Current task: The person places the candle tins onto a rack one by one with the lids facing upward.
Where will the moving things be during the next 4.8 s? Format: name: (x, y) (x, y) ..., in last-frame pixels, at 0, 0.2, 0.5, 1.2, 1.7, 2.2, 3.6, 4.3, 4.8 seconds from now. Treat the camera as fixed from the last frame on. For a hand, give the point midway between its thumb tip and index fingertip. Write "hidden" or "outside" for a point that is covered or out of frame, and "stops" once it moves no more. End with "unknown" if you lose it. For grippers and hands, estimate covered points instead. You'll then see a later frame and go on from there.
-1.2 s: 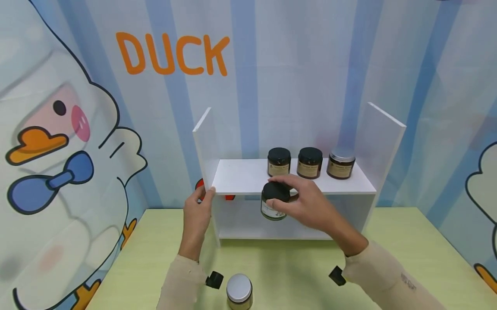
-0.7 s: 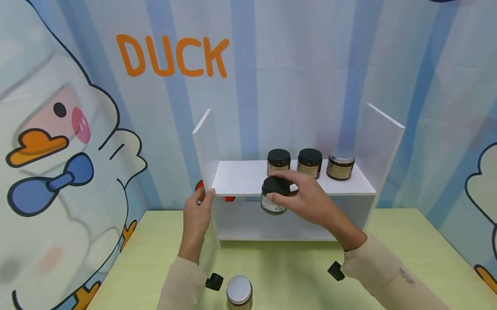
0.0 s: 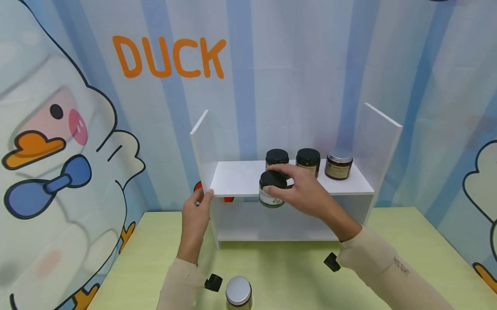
dark green candle jar with black lid and white label: (273, 189) (272, 188) (268, 187) (264, 185) (260, 184) (255, 182) (251, 178) (251, 177) (250, 174)
right hand: (264, 177) (263, 176) (261, 176) (255, 176) (252, 174) (248, 172) (243, 168) stops

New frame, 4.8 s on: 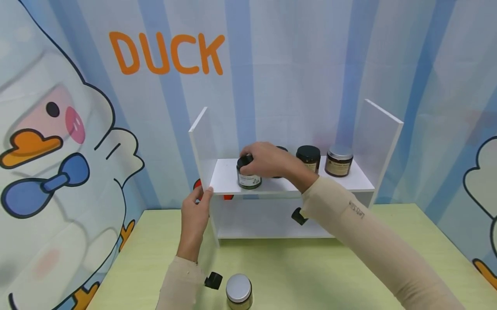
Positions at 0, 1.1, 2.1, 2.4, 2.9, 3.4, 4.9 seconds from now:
right hand: (240, 164) (239, 162) (239, 160) (239, 158) (239, 156) (239, 156) (249, 143)

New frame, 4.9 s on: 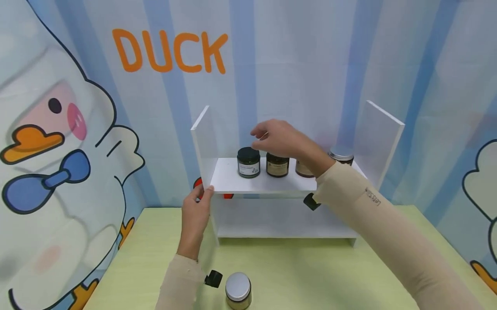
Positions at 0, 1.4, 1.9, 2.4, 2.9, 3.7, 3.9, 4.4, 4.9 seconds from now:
right hand: (250, 142) (257, 192) (255, 214) (252, 232) (248, 244) (242, 259) (238, 263) (234, 275) (235, 278)

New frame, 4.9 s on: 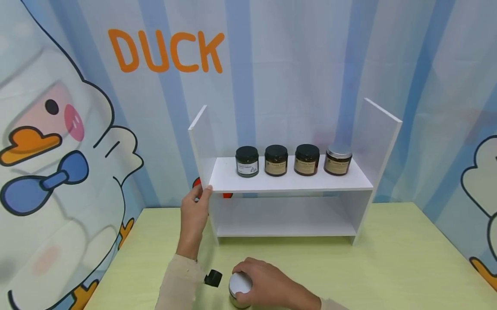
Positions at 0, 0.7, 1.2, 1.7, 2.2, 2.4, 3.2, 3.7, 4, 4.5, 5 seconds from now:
amber candle jar with silver lid: (241, 290) (246, 289) (251, 287) (263, 280) (269, 276) (270, 274) (271, 274) stops
right hand: (234, 277) (240, 273) (244, 270) (256, 264) (260, 260) (261, 260) (263, 260) (263, 260) (266, 259) stops

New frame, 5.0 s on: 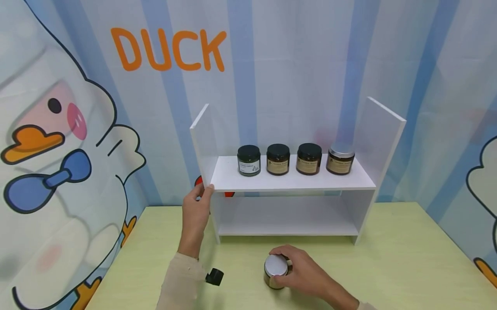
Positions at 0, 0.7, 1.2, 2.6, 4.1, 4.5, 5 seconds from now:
amber candle jar with silver lid: (276, 271) (278, 267) (277, 260) (277, 238) (274, 209) (272, 201) (272, 191)
right hand: (269, 256) (270, 252) (269, 247) (268, 225) (266, 198) (265, 190) (265, 180)

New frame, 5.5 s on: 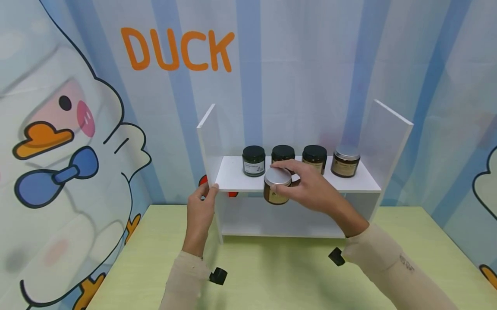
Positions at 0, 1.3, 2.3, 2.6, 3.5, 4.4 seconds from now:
amber candle jar with silver lid: (277, 186) (273, 178) (268, 176) (265, 175) (257, 176) (249, 176)
right hand: (269, 175) (265, 169) (260, 167) (258, 167) (249, 168) (242, 169)

